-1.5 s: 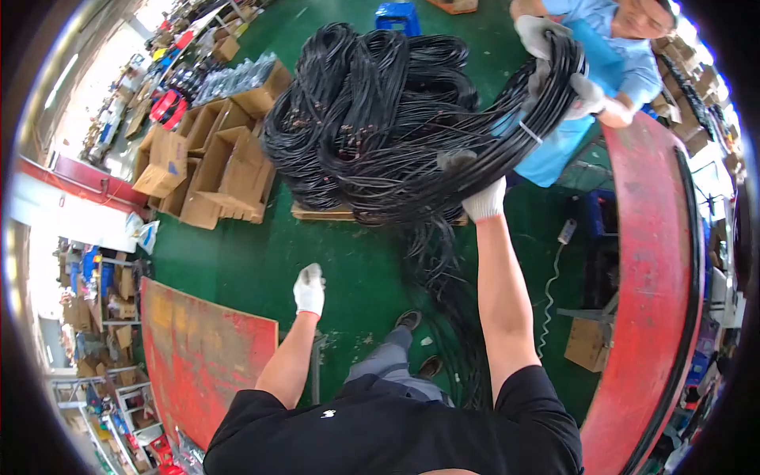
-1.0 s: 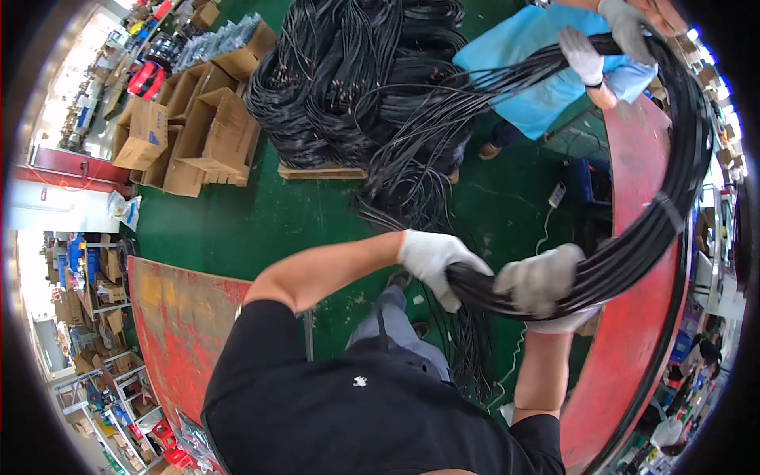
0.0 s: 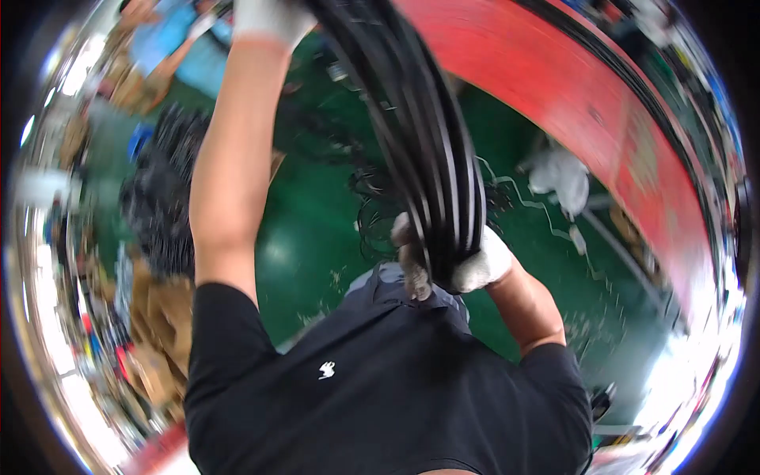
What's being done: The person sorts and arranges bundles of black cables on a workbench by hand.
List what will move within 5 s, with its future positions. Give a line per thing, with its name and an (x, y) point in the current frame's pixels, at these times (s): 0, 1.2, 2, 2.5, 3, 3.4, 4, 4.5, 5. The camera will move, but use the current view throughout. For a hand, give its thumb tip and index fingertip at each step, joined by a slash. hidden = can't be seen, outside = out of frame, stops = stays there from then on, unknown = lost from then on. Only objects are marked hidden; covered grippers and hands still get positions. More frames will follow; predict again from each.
bundle of long black cables: (422, 131) hidden (714, 244) (721, 301) (729, 311) (727, 316) (716, 328) (719, 303) (715, 325)
right hand: (461, 293)/(395, 233) (684, 274)/(669, 285) (721, 232)/(717, 233) (704, 300)/(693, 315) (724, 336)/(719, 324) (729, 312)/(722, 312) (694, 340)/(692, 341) (701, 368)/(694, 366) (697, 374)/(693, 371)

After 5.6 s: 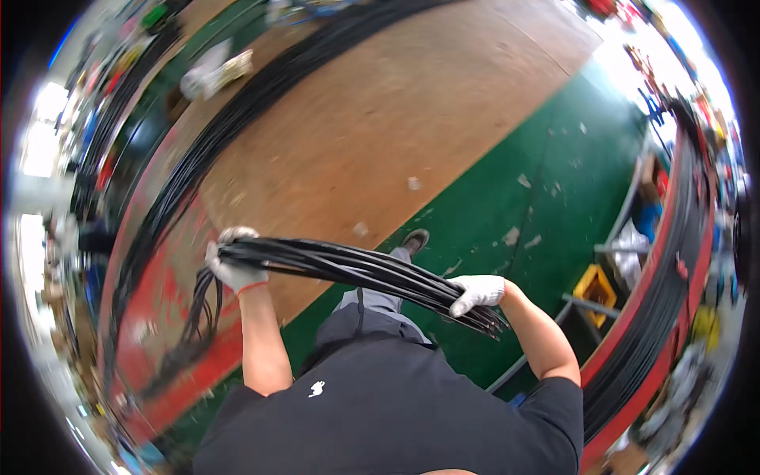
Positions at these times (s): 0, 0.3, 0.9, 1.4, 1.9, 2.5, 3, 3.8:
bundle of long black cables: (297, 255) (403, 132) (524, 62) (558, 47) (547, 17) (578, 24) (586, 11) (559, 2)
left hand: (209, 243)/(220, 240) (336, 116)/(344, 120) (442, 44)/(448, 49) (508, 43)/(514, 47) (546, 23)/(550, 26) (577, 31)/(578, 32) (584, 13)/(579, 15) (576, 1)/(576, 6)
right hand: (452, 319)/(430, 304) (542, 222)/(522, 223) (595, 99)/(581, 102) (600, 51)/(589, 57) (607, 33)/(600, 42) (591, 28)/(596, 37) (584, 19)/(585, 26) (541, 5)/(559, 19)

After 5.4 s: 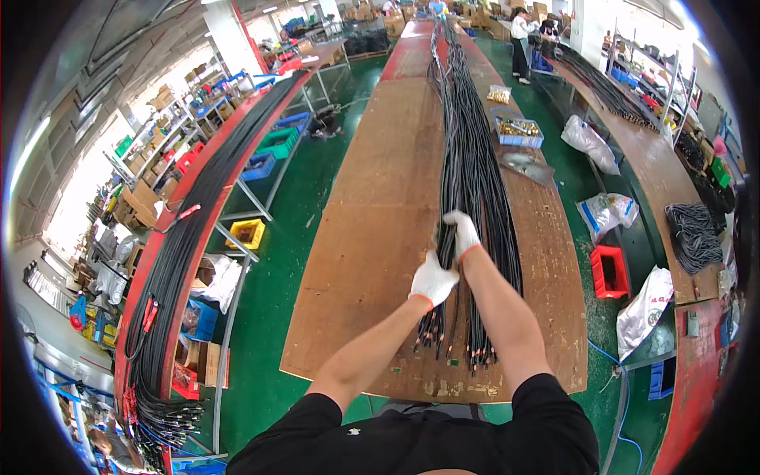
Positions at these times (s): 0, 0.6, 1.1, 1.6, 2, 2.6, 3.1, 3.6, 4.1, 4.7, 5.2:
bundle of long black cables: (451, 160) (459, 194) (446, 252) (447, 297) (443, 300) (445, 289) (451, 238) (451, 233) (449, 249) (453, 251) (458, 215)
left hand: (453, 265)/(438, 256) (456, 280)/(440, 265) (439, 313)/(437, 321) (441, 329)/(438, 331) (431, 333)/(426, 333) (433, 334)/(434, 334) (433, 345)/(430, 342) (436, 344)/(428, 340) (443, 341)/(429, 332) (453, 336)/(447, 337) (454, 350)/(443, 354)
right hand: (447, 215)/(440, 222) (454, 231)/(446, 235) (443, 295)/(435, 296) (448, 326)/(448, 324) (446, 324)/(456, 329) (433, 323)/(435, 325) (433, 340)/(434, 343) (442, 322)/(440, 329) (460, 317)/(460, 325) (453, 322)/(452, 328) (457, 346)/(466, 348)

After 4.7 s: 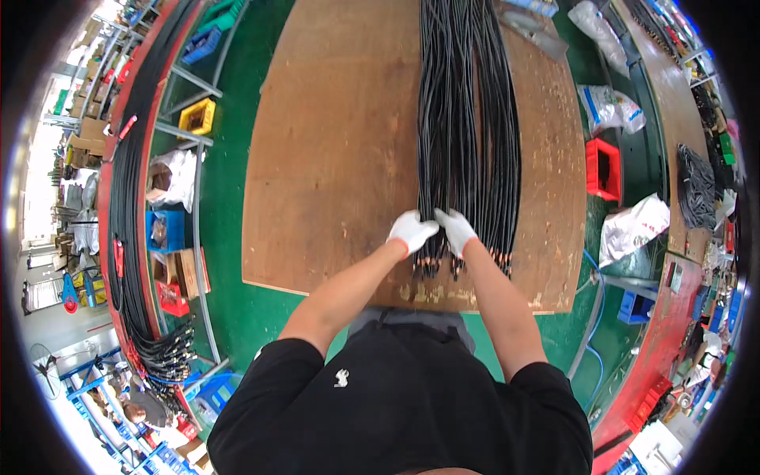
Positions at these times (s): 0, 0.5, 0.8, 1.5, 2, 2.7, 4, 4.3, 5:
bundle of long black cables: (437, 119) (445, 73) outside stops
left hand: (435, 228)/(427, 226) (435, 245)/(421, 245) (359, 271)/(354, 272) (280, 363)/(281, 364) (236, 341)/(239, 340) (188, 230)/(188, 231) (232, 38)/(230, 39) (249, 7)/(247, 12) outside
right hand: (435, 211)/(433, 215) (439, 239)/(449, 240) (450, 262)/(454, 258) (329, 285)/(340, 278) (311, 270)/(326, 274) (238, 163)/(248, 168) outside outside outside

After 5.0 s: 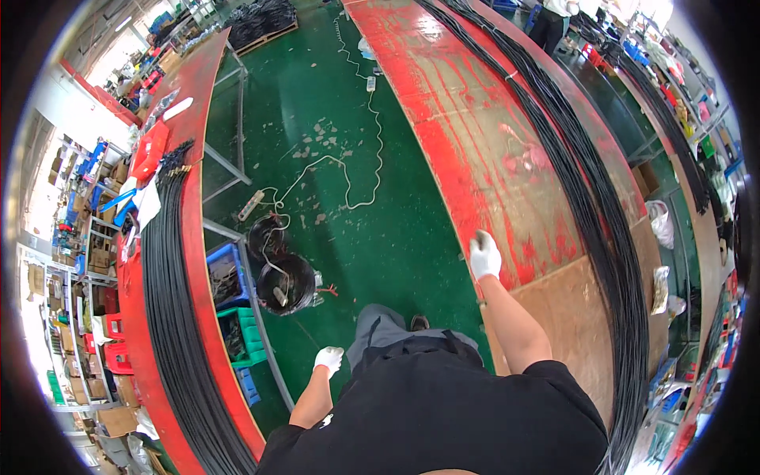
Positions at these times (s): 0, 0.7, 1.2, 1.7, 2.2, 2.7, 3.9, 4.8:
left hand: (343, 355)/(345, 360) (303, 175)/(304, 178) (304, 117)/(301, 122) (279, 102)/(278, 103) (292, 97)/(289, 103) (292, 44)/(291, 49) (261, 31)/(261, 36) (268, 17)/(268, 21)
right hand: (473, 242)/(478, 235) (441, 132)/(454, 125) (441, 46)/(447, 44) (451, 37)/(456, 36) (374, 46)/(382, 41) (376, 35)/(389, 35) (320, 20)/(322, 22) (311, 16)/(311, 17)

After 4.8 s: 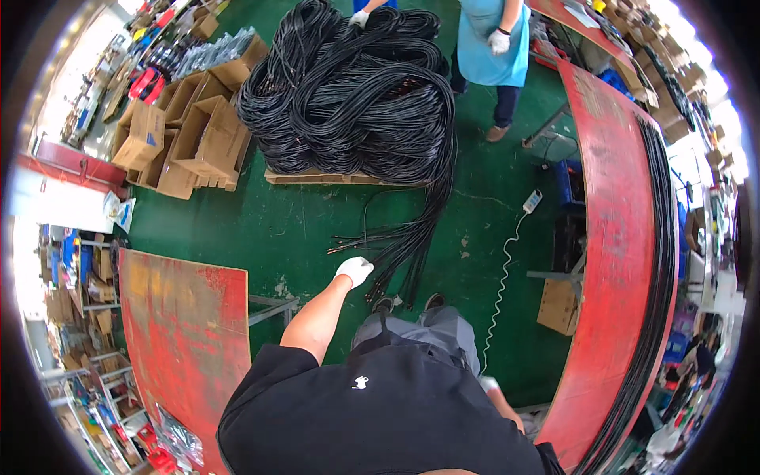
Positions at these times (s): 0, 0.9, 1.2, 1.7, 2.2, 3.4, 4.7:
bundle of long black cables: (374, 77) (374, 77) (374, 77) (521, 88) (684, 238) outside outside
left hand: (368, 269)/(362, 270) (428, 268)/(419, 269) (402, 300)/(394, 305) (469, 278)/(431, 242) (537, 371)/(551, 351) unknown
right hand: (470, 380)/(467, 383) (541, 201)/(535, 202) (561, 83)/(541, 77) (619, 155)/(579, 127) (691, 281)/(662, 215) outside outside

